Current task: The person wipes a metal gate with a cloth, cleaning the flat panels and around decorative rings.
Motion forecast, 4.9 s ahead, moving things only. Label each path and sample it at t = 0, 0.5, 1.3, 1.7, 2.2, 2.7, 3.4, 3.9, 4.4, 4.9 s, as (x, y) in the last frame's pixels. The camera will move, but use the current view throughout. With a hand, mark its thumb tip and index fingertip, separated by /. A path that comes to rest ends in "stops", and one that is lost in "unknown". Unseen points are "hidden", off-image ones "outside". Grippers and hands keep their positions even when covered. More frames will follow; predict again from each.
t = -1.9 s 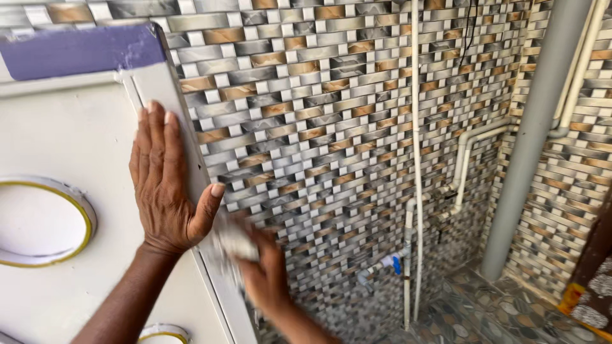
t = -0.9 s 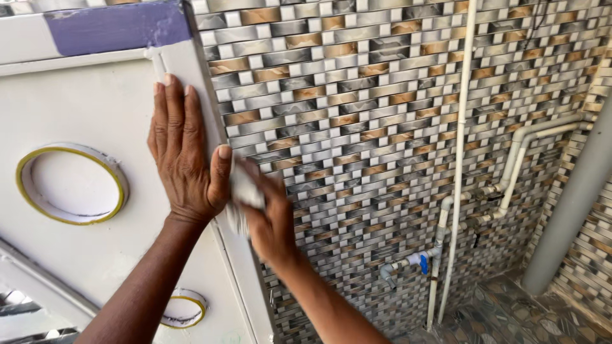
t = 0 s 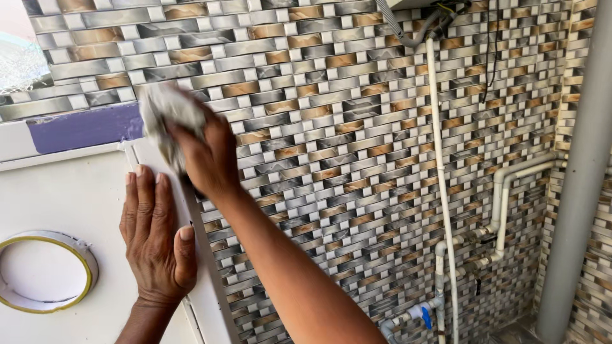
grey-white wiping cloth: (169, 117) (165, 157) (191, 249) (191, 241) (202, 247) outside hidden hidden hidden hidden
grey metal gate leaf with purple corner and rings: (96, 253) (88, 246) (50, 282) (36, 309) outside outside hidden hidden hidden hidden
left hand: (185, 224)/(160, 174) (168, 221)/(145, 177) (153, 229)/(127, 182) (159, 228)/(123, 188) (181, 211)/(95, 177) unknown
right hand: (173, 122)/(166, 91) (165, 161)/(161, 131) (186, 254)/(177, 222) (183, 246)/(174, 227) (188, 243)/(172, 247) outside unknown

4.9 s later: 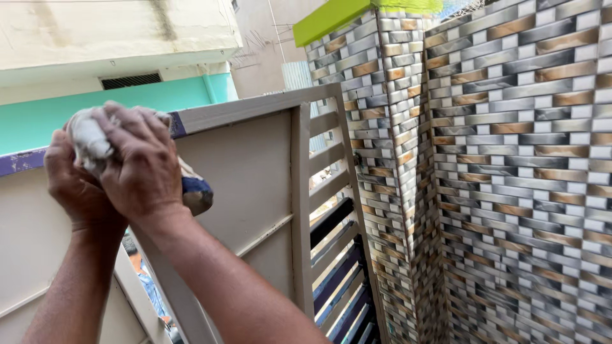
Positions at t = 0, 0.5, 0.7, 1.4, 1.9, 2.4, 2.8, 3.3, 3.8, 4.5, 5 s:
grey-white wiping cloth: (93, 137) (91, 155) (80, 143) (114, 141) (92, 147) (129, 217) (168, 207) (169, 243) (184, 268) (182, 259) (188, 284)
grey metal gate leaf with purple corner and rings: (258, 225) (261, 220) (256, 222) (245, 215) (225, 263) (239, 256) (249, 260) (240, 262) (246, 263) (247, 261) (243, 252)
left hand: (53, 143)/(87, 118) (36, 139)/(91, 120) (38, 147)/(95, 124) (41, 148)/(94, 124) (32, 161)/(98, 128) (81, 152)/(102, 124) (133, 202)/(123, 172) (126, 203)/(119, 174) (124, 201)/(117, 175) (127, 204)/(111, 179) (128, 205)/(115, 181)
right hand: (101, 146)/(97, 115) (114, 165)/(87, 134) (110, 148)/(91, 116) (121, 154)/(116, 122) (103, 155)/(76, 127) (143, 232)/(119, 201) (185, 222)/(174, 191) (176, 248)/(163, 216) (186, 260)/(182, 245) (189, 258)/(189, 245) (195, 277)/(192, 260)

